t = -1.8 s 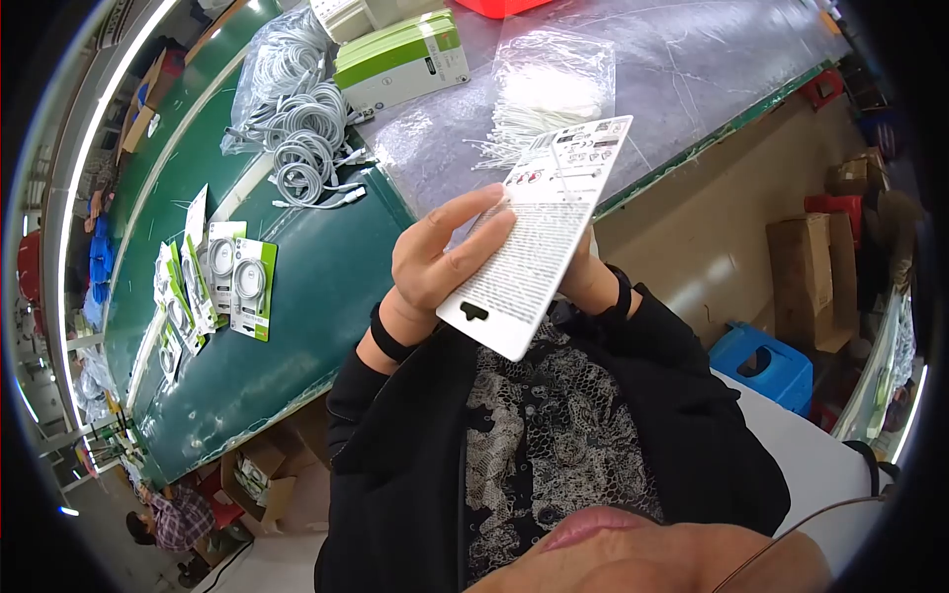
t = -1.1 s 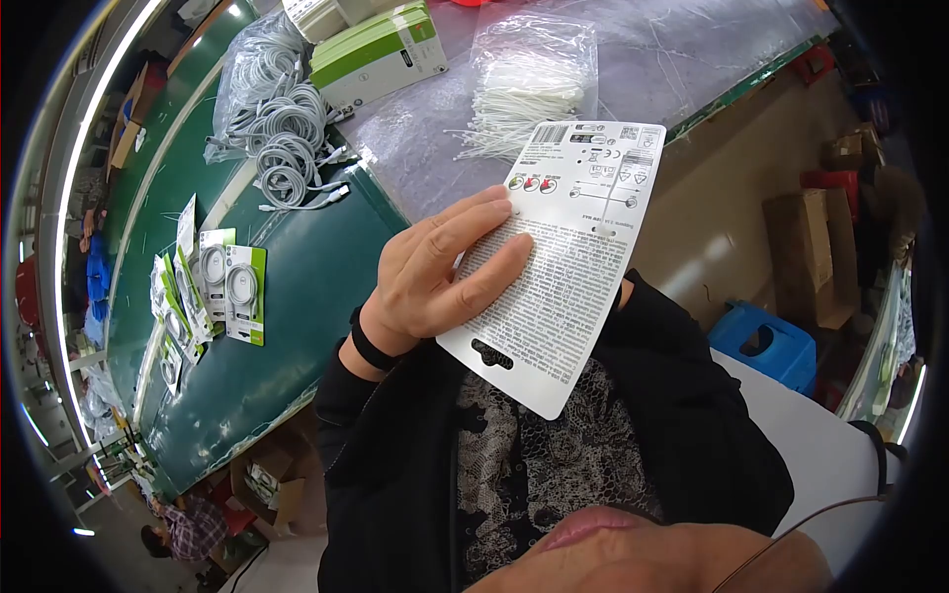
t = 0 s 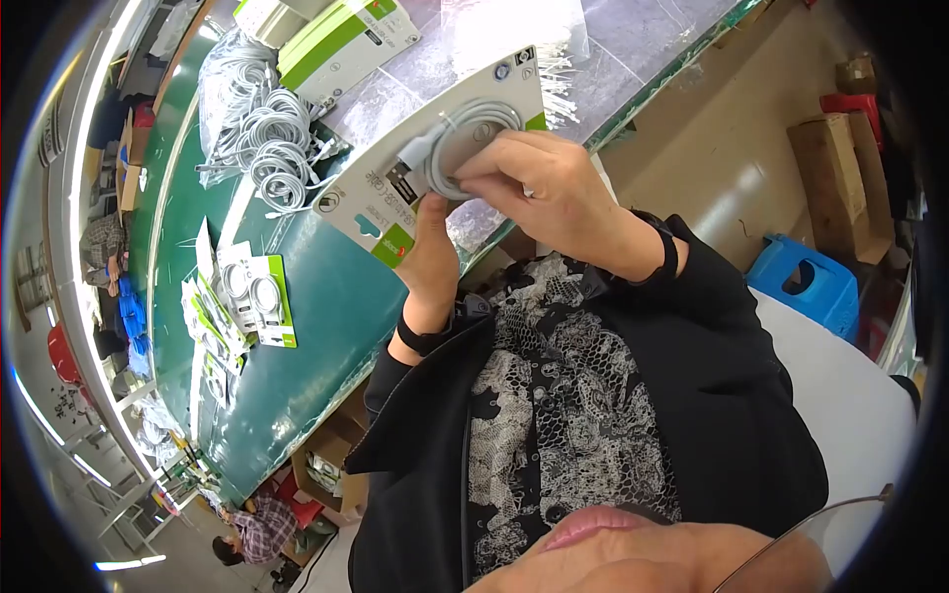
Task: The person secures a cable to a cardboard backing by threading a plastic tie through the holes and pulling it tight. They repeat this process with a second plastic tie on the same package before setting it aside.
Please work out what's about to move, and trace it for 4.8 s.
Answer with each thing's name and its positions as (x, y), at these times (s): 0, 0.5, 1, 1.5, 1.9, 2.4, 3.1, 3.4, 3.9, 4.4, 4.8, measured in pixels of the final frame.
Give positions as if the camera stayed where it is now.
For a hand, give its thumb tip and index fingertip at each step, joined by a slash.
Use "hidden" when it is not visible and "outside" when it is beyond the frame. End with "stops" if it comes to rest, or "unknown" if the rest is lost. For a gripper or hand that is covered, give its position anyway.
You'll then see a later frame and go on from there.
green and white cardboard backing card: (430, 156) (413, 158) (416, 157) (413, 159) (420, 160) (434, 175) (457, 201) (487, 219) (476, 218) (398, 160) (410, 159)
coiled white USB cable: (472, 145) (455, 143) (457, 143) (456, 143) (462, 143) hidden hidden hidden hidden (426, 151) (427, 154)
white plastic zip tie: (477, 166) (468, 173) (465, 174) (466, 179) hidden hidden hidden hidden hidden (438, 183) (436, 184)
left hand: (428, 192)/(392, 166) (409, 190)/(370, 162) (421, 193)/(372, 165) stops
right hand: (478, 183)/(479, 170) (493, 177)/(486, 169) (488, 181)/(482, 173) (489, 183)/(481, 176) (490, 180)/(486, 174) (488, 179)/(489, 176) (490, 188)/(480, 174) (497, 210)/(475, 176) (500, 211)/(488, 194) (469, 187)/(455, 177) (460, 194)/(448, 182)

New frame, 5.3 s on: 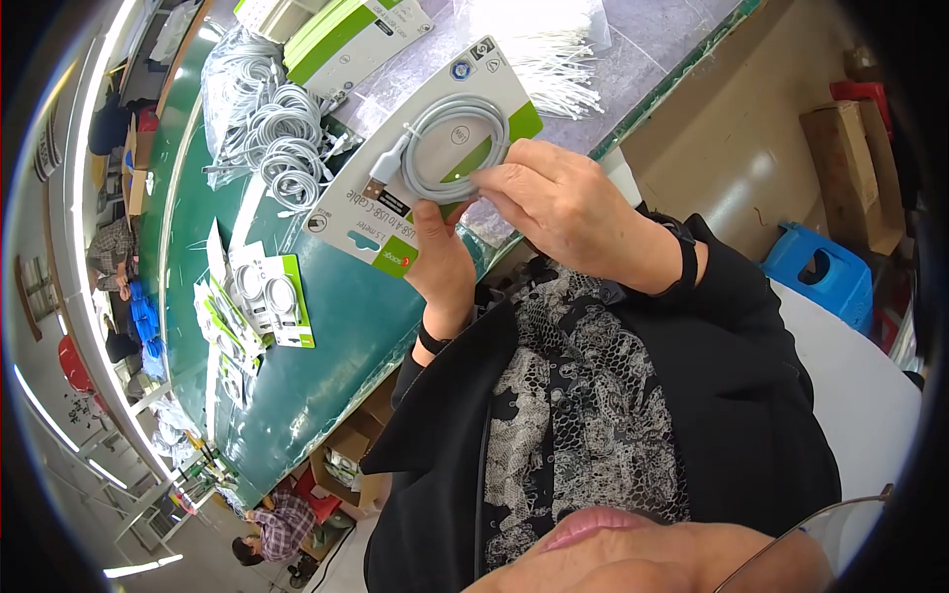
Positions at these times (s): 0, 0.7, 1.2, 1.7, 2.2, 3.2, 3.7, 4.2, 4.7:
green and white cardboard backing card: (426, 159) (429, 167) (431, 153) (433, 139) (479, 151) (449, 152) (452, 166) stops
coiled white USB cable: (452, 148) (466, 148) (462, 140) (441, 126) (492, 147) (463, 139) (476, 151) (487, 154) (476, 148)
white plastic zip tie: (470, 179) (464, 180) (458, 175) (466, 167) (494, 198) (478, 176) (495, 187) (507, 191) (491, 185)
left hand: (419, 201)/(387, 172) (435, 205)/(394, 177) (434, 189)/(416, 166) (414, 181)/(418, 152) (451, 192)/(458, 165) (435, 189)/(434, 166) (442, 196)/(440, 171) (454, 203)/(451, 177) (447, 199)/(440, 172)
right hand: (498, 195)/(482, 176) (503, 195)/(486, 175) (492, 174)/(489, 161) (538, 114)/(527, 93) (508, 169)/(494, 125) (531, 144)/(525, 128) (523, 188)/(508, 174) (538, 179)/(523, 173) (520, 183)/(504, 155)

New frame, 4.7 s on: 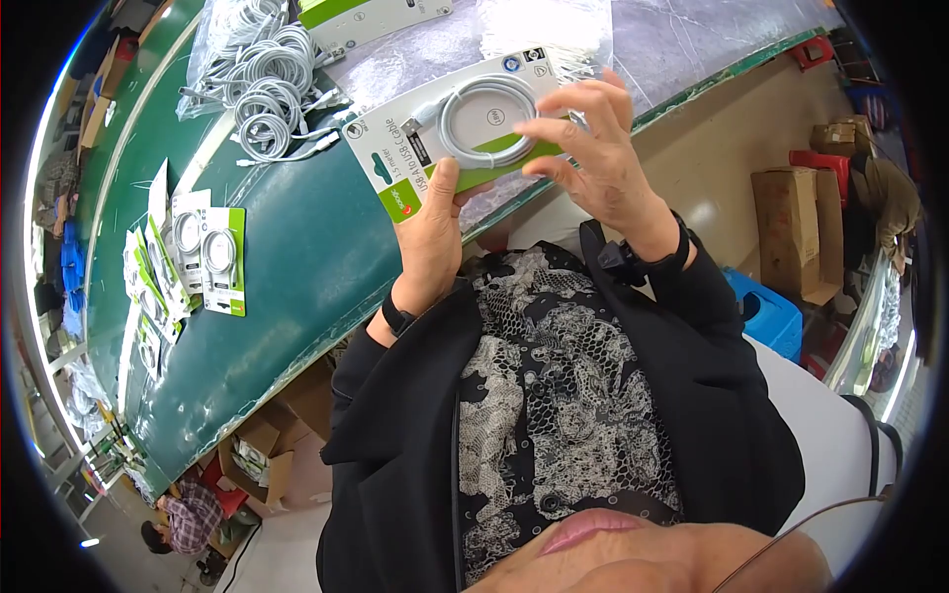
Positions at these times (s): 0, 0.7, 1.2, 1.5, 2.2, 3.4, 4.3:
green and white cardboard backing card: (457, 132) (466, 140) (497, 142) (502, 144) (503, 141) (466, 143) (435, 177)
coiled white USB cable: (488, 122) (489, 126) (516, 144) (519, 145) (520, 144) (466, 172) hidden
white plastic zip tie: (492, 160) (488, 157) (499, 182) (499, 184) (496, 177) (529, 156) hidden
left hand: (449, 162)/(442, 137) (456, 167)/(451, 142) (459, 164)/(466, 145) (469, 166)/(474, 151) (463, 150)/(470, 139) (461, 167)/(465, 156) (455, 191)/(473, 191)
right hand: (529, 160)/(526, 129) (500, 168)/(495, 160) (538, 169)/(537, 126) (509, 176)/(503, 130) (500, 182)/(482, 132) (526, 146)/(523, 102) (495, 208)/(476, 196)

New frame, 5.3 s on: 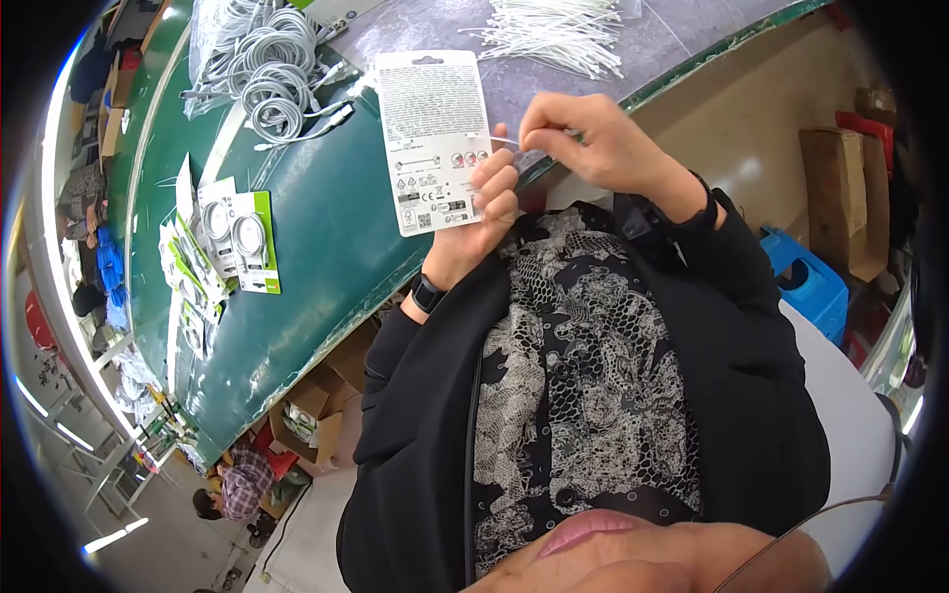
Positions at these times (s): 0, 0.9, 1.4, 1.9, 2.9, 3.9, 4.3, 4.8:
green and white cardboard backing card: (433, 142) (415, 87) (483, 68) (486, 97) (410, 131) (436, 64) (436, 65) (461, 65)
coiled white USB cable: hidden (425, 110) (485, 91) (496, 115) (424, 152) hidden hidden (453, 79)
white plastic zip tie: (501, 139) hidden hidden hidden hidden (458, 36) (456, 37) hidden
left hand: (466, 147)/(497, 134) (420, 117)/(397, 101) (490, 134)/(458, 101) (486, 131)/(447, 108) (429, 179)/(419, 149) (445, 108)/(484, 82) (448, 110)/(480, 89) (442, 107)/(466, 89)
right hand: (532, 138)/(532, 137) (494, 101)/(469, 111) (490, 109)/(487, 79) (484, 113)/(497, 80) (519, 21)/(525, 19) (517, 101)/(514, 92) (506, 101)/(502, 92) (523, 85)/(505, 72)

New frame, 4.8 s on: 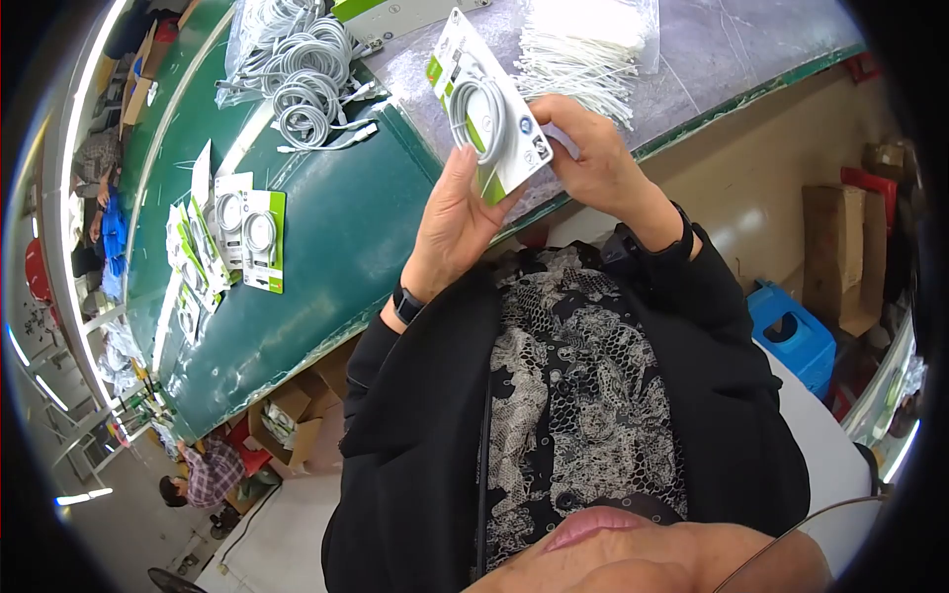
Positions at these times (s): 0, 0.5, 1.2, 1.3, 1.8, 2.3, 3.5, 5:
green and white cardboard backing card: (486, 107) (464, 104) (451, 102) (445, 93) (608, 244) (609, 280) (617, 288) (577, 149)
white plastic zip tie: hidden hidden hidden hidden (441, 197) (437, 241) (509, 289) (446, 161)
left hand: (464, 143)/(487, 129) (474, 151)/(482, 125) (479, 152)/(483, 127) (479, 160)/(467, 128) (522, 201)/(508, 173) (532, 217)/(527, 199) (548, 229)/(551, 220) (499, 179)/(487, 161)
right hand: (540, 134)/(525, 121) (530, 185)/(506, 176) (532, 174)/(512, 171) (535, 178)/(518, 174) (553, 172)/(548, 158) (558, 159)/(551, 152) (570, 160)/(566, 151) (524, 175)/(526, 160)

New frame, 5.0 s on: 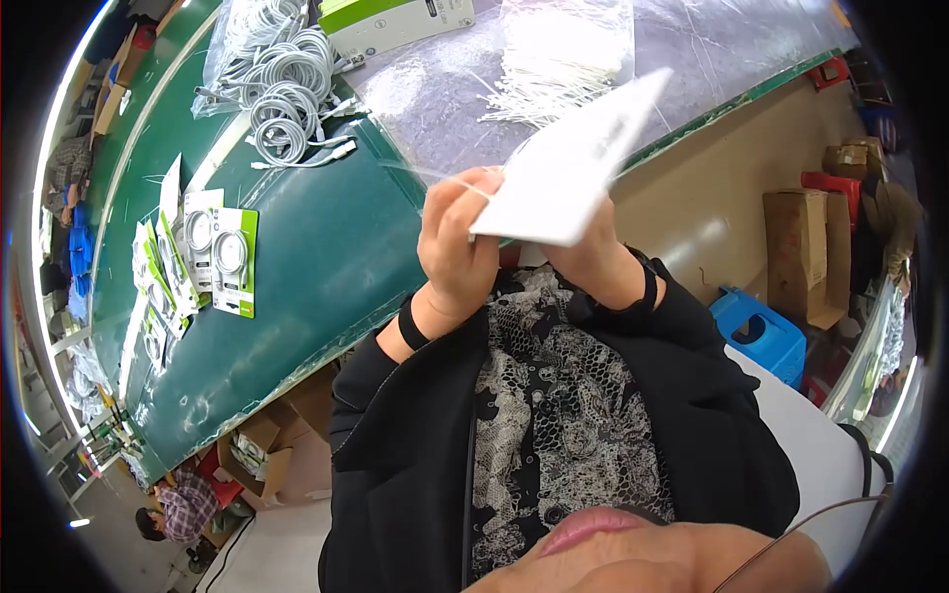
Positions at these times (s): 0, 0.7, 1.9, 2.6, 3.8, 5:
green and white cardboard backing card: (571, 166) (463, 122) (468, 122) (306, 167) (321, 171) (344, 187)
coiled white USB cable: hidden (484, 161) (470, 148) (320, 184) (334, 181) (353, 198)
white plastic zip tie: hidden (503, 207) (488, 185) (343, 212) hidden hidden
left hand: (493, 195)/(484, 177) (487, 194)/(480, 154) (460, 166)/(471, 151) (316, 215)/(318, 190) (340, 214)/(333, 191) (342, 223)/(357, 202)
right hand: (519, 191)/(523, 176) (523, 168)/(507, 145) (509, 179)/(491, 157) (485, 162)/(479, 161) (379, 190)/(349, 164) (380, 229)/(379, 215)

